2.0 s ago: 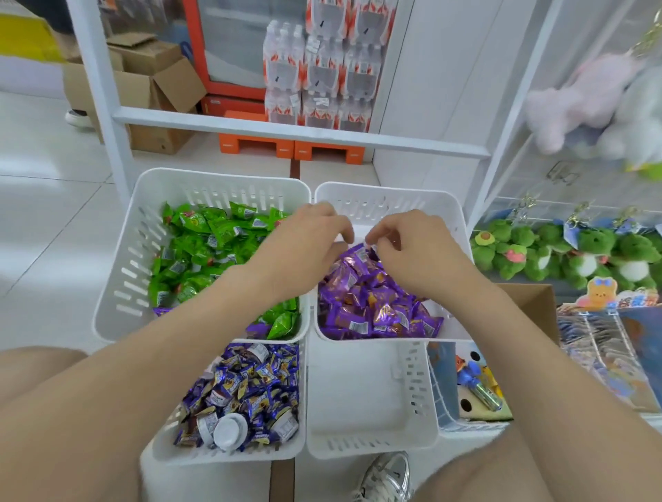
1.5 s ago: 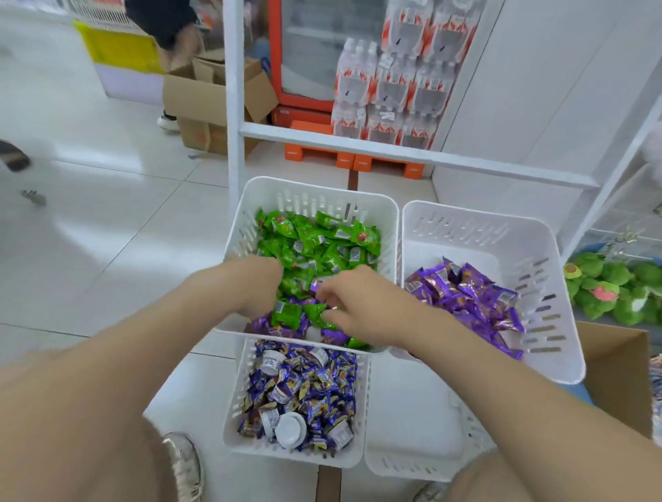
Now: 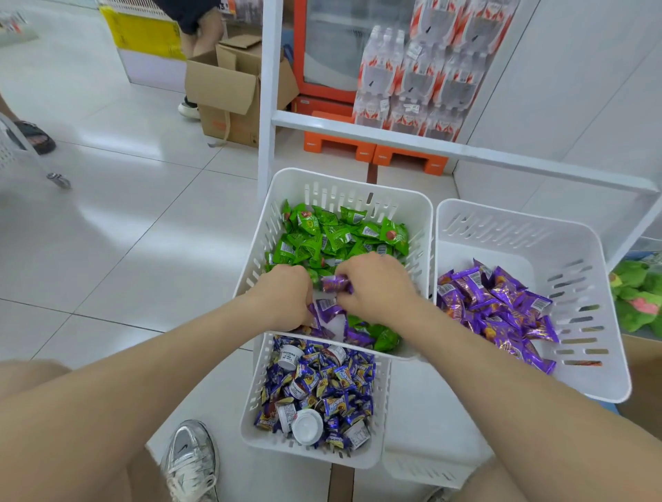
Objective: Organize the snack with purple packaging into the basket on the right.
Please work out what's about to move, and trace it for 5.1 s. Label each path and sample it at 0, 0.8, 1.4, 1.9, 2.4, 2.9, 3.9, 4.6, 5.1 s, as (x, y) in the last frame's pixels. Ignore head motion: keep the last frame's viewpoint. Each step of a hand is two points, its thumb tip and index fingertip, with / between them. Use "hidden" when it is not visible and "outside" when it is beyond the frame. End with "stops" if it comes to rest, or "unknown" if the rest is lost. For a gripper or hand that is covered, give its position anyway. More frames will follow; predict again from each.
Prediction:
bunch of purple snack packets: (334, 283) (516, 275) hidden hidden hidden hidden hidden hidden hidden
purple snack packet with barcode: hidden hidden hidden (344, 301) (344, 301) (353, 307) (396, 249) (402, 256) (506, 249)
bunch of purple snack packets: hidden hidden hidden hidden hidden hidden (348, 292) (358, 301) (429, 276)
left hand: (310, 317)/(301, 312) (477, 287)/(476, 281) (459, 272)/(462, 260) (337, 332)/(306, 322) (324, 329)/(318, 326) (341, 281)/(317, 289) (341, 302)/(355, 307) (355, 299)/(354, 296) (444, 270)/(438, 267)
right hand: (338, 292)/(349, 294) (521, 290)/(507, 253) (492, 283)/(481, 263) (354, 337)/(358, 329) (374, 275)/(367, 282) (356, 315)/(360, 296) (389, 249)/(391, 226) (396, 254)/(396, 234) (499, 247)/(505, 235)

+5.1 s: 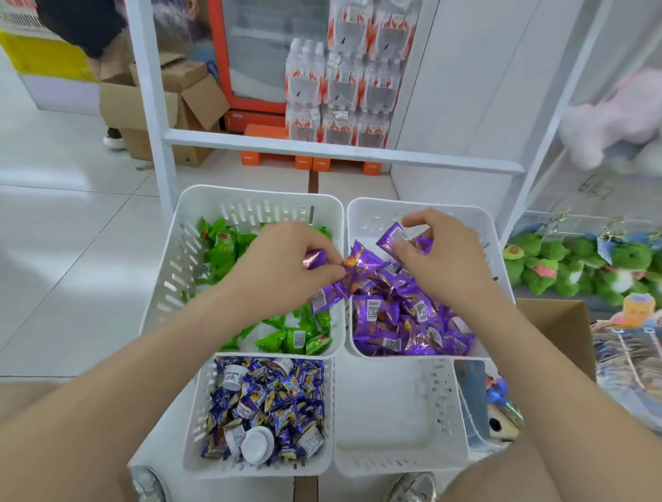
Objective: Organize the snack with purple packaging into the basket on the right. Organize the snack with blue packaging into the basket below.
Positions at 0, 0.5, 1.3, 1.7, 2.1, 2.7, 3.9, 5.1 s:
pile of blue-wrapped candies: (274, 404) (274, 404) (274, 404) (274, 404) (274, 404) (274, 404) (274, 404) (271, 382)
left hand: (344, 267)/(339, 265) (406, 330)/(403, 255) (385, 297)/(376, 286) (264, 282)/(248, 242) (276, 319)/(262, 295) (248, 319)/(223, 329) (265, 462)/(243, 446) (238, 418)/(233, 375)
right hand: (397, 238)/(403, 226) (433, 295)/(428, 253) (402, 302)/(390, 251) (347, 276)/(328, 265) (304, 293)/(295, 269) (280, 331)/(278, 335) (280, 419)/(269, 399) (252, 419)/(247, 384)

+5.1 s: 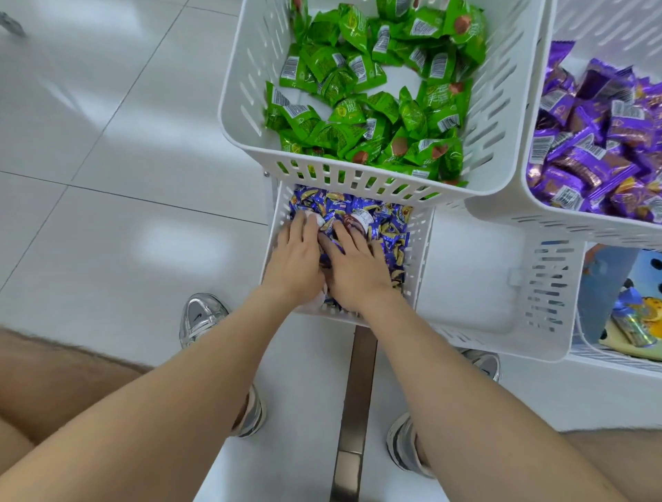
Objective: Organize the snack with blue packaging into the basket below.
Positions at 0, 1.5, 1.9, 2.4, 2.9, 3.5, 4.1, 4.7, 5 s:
small white cup with red-rimmed lid: (313, 218) (308, 252) (309, 255) (311, 259) (314, 264) (298, 255) (293, 248) (290, 252) (298, 239)
small white cup with red-rimmed lid: (361, 220) hidden (362, 228) (362, 236) (356, 241) hidden hidden hidden hidden
pile of blue-wrapped candies: (346, 238) (342, 236) (339, 240) (342, 241) (340, 236) (361, 238) (364, 247) (364, 244) (362, 255)
left hand: (315, 263)/(310, 220) (307, 271)/(307, 261) (313, 260)/(311, 253) (317, 261)/(302, 237) (319, 273)/(303, 246) (299, 275)/(281, 245) (301, 264)/(280, 239) (301, 265)/(274, 250) (306, 254)/(283, 236)
right hand: (327, 269)/(323, 233) (340, 256)/(338, 230) (368, 243)/(367, 223) (358, 242)/(367, 225) (366, 243)/(363, 223) (310, 214)/(300, 198) (318, 238)/(320, 240) (303, 240)/(304, 240) (322, 238)/(318, 233)

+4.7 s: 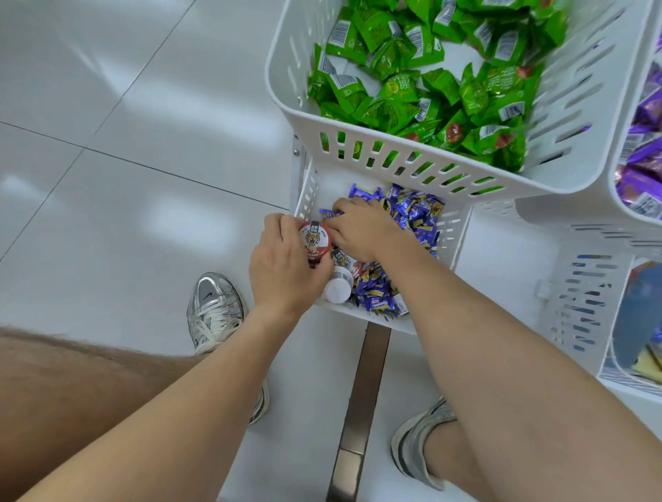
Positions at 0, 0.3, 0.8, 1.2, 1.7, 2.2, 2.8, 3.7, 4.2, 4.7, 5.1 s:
small white cup with red-rimmed lid: (313, 239) (322, 226) (334, 194) (328, 197) stops
small white cup with red-rimmed lid: hidden hidden hidden (397, 236) (395, 237) (393, 238) (371, 210) (345, 178) (336, 175) stops
small white cup with red-rimmed lid: (337, 287) (337, 287) (337, 287) (341, 287) (343, 283) (323, 247) (324, 250) (323, 248) (324, 249) (323, 242) (334, 218)
pile of blue-wrapped candies: (398, 238) (397, 250) (367, 262) stops
left hand: (324, 254)/(297, 235) (329, 243)/(307, 220) (323, 249)/(316, 225) (343, 264)/(328, 256) (353, 293)/(337, 271) (317, 268)/(317, 245) (312, 270)/(321, 247) (316, 267)/(321, 244) (316, 266)/(321, 244) (324, 259)/(321, 232) (331, 235)/(323, 206)
right hand: (326, 227)/(326, 228) (347, 227)/(342, 222) (348, 190)/(350, 191) (344, 186)/(342, 191) (385, 229)/(389, 208) (403, 230)/(405, 228) (342, 187)/(343, 192) (356, 172)/(362, 180) (334, 174)/(352, 171) (325, 220)/(320, 230) (345, 212)/(349, 208)

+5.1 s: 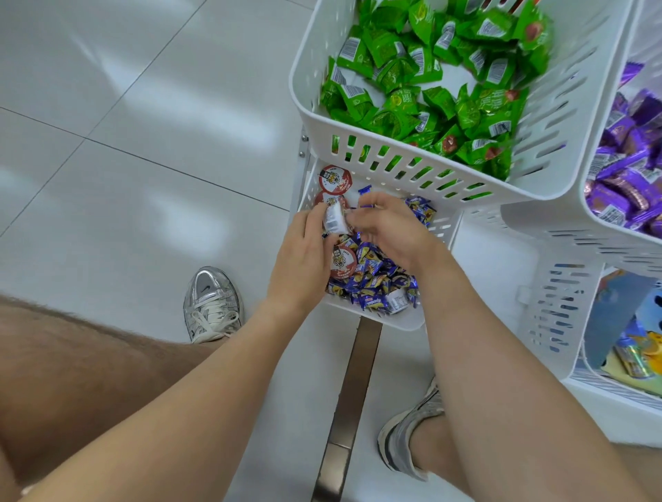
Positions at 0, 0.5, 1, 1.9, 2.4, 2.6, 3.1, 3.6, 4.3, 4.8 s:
small white cup with red-rimmed lid: (335, 217) (327, 209) (328, 214) (327, 221) (331, 224) (354, 226) (367, 213) (360, 204) (341, 211) (343, 217)
small white cup with red-rimmed lid: (342, 262) (342, 262) (342, 262) (362, 235) hidden hidden hidden (408, 266) stops
pile of blue-wrapped candies: (378, 264) (371, 256) (371, 255) (373, 263) (372, 259) (374, 267) (374, 266) (371, 266) (394, 259) (390, 254)
left hand: (332, 233)/(325, 206) (339, 273)/(316, 224) (334, 284)/(342, 253) (333, 281)/(329, 227) (326, 270)/(331, 232) (343, 256)/(325, 224) (369, 260)/(355, 235) (355, 251)/(321, 222) (385, 252)/(366, 233) (364, 254)/(338, 234)
right hand: (346, 212)/(348, 209) (339, 200)/(338, 195) (343, 210)/(347, 204) (362, 228)/(360, 236) (334, 229)/(330, 216) (358, 226)/(360, 221) (374, 212)/(378, 200) (372, 202)/(372, 194) (349, 205)/(348, 192) (354, 214)/(353, 197)

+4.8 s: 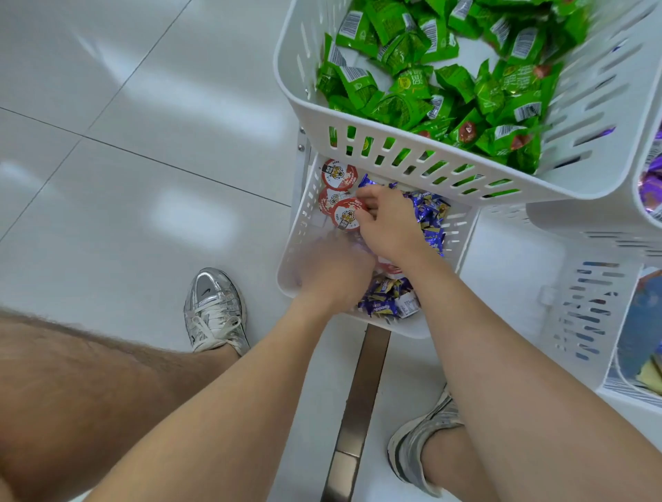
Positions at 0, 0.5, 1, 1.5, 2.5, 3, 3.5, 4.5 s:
small white cup with red-rimmed lid: (348, 214) (319, 236) (319, 238) (314, 244) (317, 240) stops
pile of blue-wrapped candies: (398, 259) (402, 229) (390, 248) (393, 232) (394, 234) (393, 233) (397, 233) (391, 248)
left hand: (371, 254)/(343, 232) (382, 285)/(372, 249) (337, 284)/(325, 289) (332, 277)/(326, 262) (319, 283)/(318, 255) (325, 285)/(324, 262) (328, 280)/(322, 258) (319, 276)/(324, 264)
right hand: (360, 210)/(358, 192) (325, 229)/(328, 226) (341, 228)/(334, 226) (350, 266)/(353, 270) (325, 234)/(346, 246) (315, 238)/(316, 223) (327, 232)/(340, 235) (344, 191)/(345, 185)

